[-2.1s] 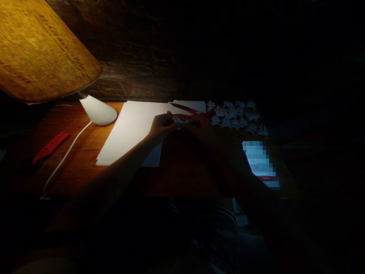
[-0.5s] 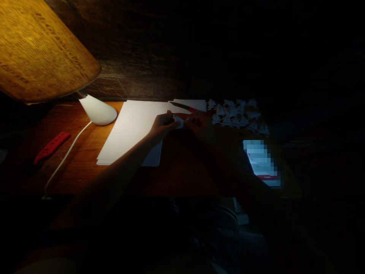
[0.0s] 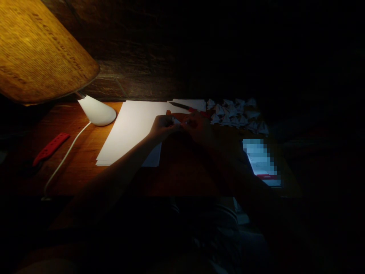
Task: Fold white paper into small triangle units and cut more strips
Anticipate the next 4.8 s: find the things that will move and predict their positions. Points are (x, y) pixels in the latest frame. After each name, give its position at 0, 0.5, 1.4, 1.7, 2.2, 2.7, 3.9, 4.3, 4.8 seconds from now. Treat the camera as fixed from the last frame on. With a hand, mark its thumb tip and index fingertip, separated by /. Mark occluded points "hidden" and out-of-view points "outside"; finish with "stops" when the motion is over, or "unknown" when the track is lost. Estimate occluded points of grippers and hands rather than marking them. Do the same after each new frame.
small folded white paper triangle: (177, 122) (176, 123) (178, 120) (178, 120) (180, 118) (180, 117) (179, 120) (181, 121) (184, 125)
left hand: (184, 127)/(175, 128) (181, 123)/(174, 125) (181, 121)/(174, 123) (180, 119)/(174, 123) (183, 120)/(177, 122) (181, 120)/(176, 121) (184, 124)/(177, 126) (179, 118)/(175, 123) (184, 128)/(178, 129)
right hand: (178, 124)/(182, 126) (181, 121)/(183, 125) (180, 123)/(183, 125) (180, 121)/(183, 123) (179, 120)/(182, 121) (179, 121)/(183, 122) (181, 118)/(184, 123) (183, 114)/(190, 123) (184, 113)/(187, 122)

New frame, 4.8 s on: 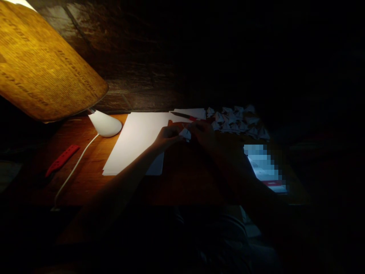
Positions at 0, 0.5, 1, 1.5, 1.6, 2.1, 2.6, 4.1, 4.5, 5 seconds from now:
small folded white paper triangle: (185, 134) (183, 127) (184, 124) (179, 134) (179, 133) (182, 131) (182, 133) (187, 137) stops
left hand: (186, 137)/(180, 138) (185, 131)/(178, 137) (183, 129)/(179, 135) (181, 129)/(178, 128) (182, 130)/(177, 128) (181, 132)/(176, 125) (182, 132)/(177, 121) (184, 145)/(187, 146) (184, 147)/(187, 147) (184, 148)/(185, 145)
right hand: (185, 123)/(189, 131) (186, 120)/(188, 130) (181, 129)/(189, 132) (177, 135)/(184, 138) (178, 134)/(184, 137) (181, 133)/(184, 129) (183, 135)/(184, 130) (190, 141)/(186, 143) (194, 142)/(190, 144) (189, 142)/(188, 142)

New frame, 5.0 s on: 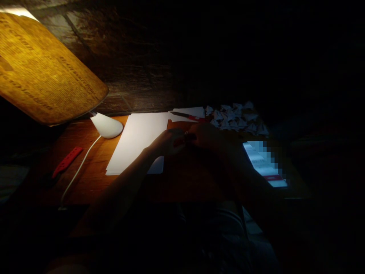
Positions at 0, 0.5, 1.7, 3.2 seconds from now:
left hand: (184, 147)/(185, 144) (184, 144)/(185, 141) (183, 140)/(184, 141) (181, 139)/(183, 141)

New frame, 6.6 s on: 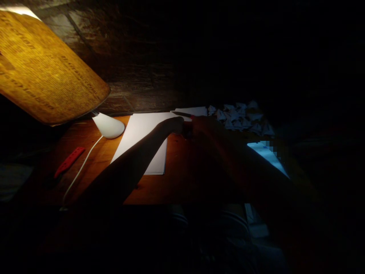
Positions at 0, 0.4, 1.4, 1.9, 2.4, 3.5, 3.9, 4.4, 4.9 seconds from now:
right hand: (193, 140)/(192, 124) (192, 134)/(192, 125) (196, 142)/(192, 138) (194, 140)/(190, 135) (194, 139)/(193, 137) (193, 138)/(193, 136) (192, 138)/(193, 135) (198, 133)/(191, 133) (195, 137)/(190, 136)

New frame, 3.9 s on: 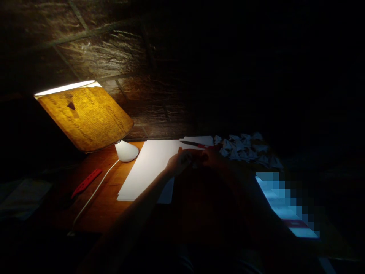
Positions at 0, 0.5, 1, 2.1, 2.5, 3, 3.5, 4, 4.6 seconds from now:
left hand: (189, 162)/(191, 159) (193, 169)/(195, 168) (193, 171)/(196, 168) (195, 157)/(191, 159) (194, 154)/(189, 159) (196, 157)/(191, 160) (194, 157)/(190, 162) (194, 155)/(190, 164) (195, 155)/(191, 164)
right hand: (199, 165)/(200, 162) (205, 161)/(199, 161) (202, 165)/(198, 163) (194, 157)/(197, 159) stops

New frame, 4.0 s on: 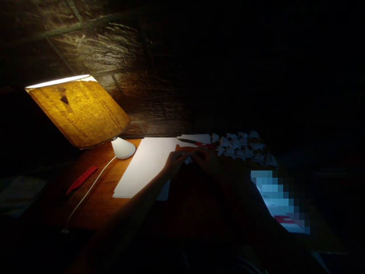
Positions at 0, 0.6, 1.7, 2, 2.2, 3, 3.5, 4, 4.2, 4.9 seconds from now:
small folded white paper triangle: (188, 160) (189, 159) (188, 155) (188, 154) (188, 153) (188, 150) (189, 152) stops
left hand: (191, 153)/(187, 162) (192, 153)/(188, 162) (193, 156)/(188, 163) (191, 156)/(186, 163) (189, 152)/(187, 161) (190, 152)/(190, 153) stops

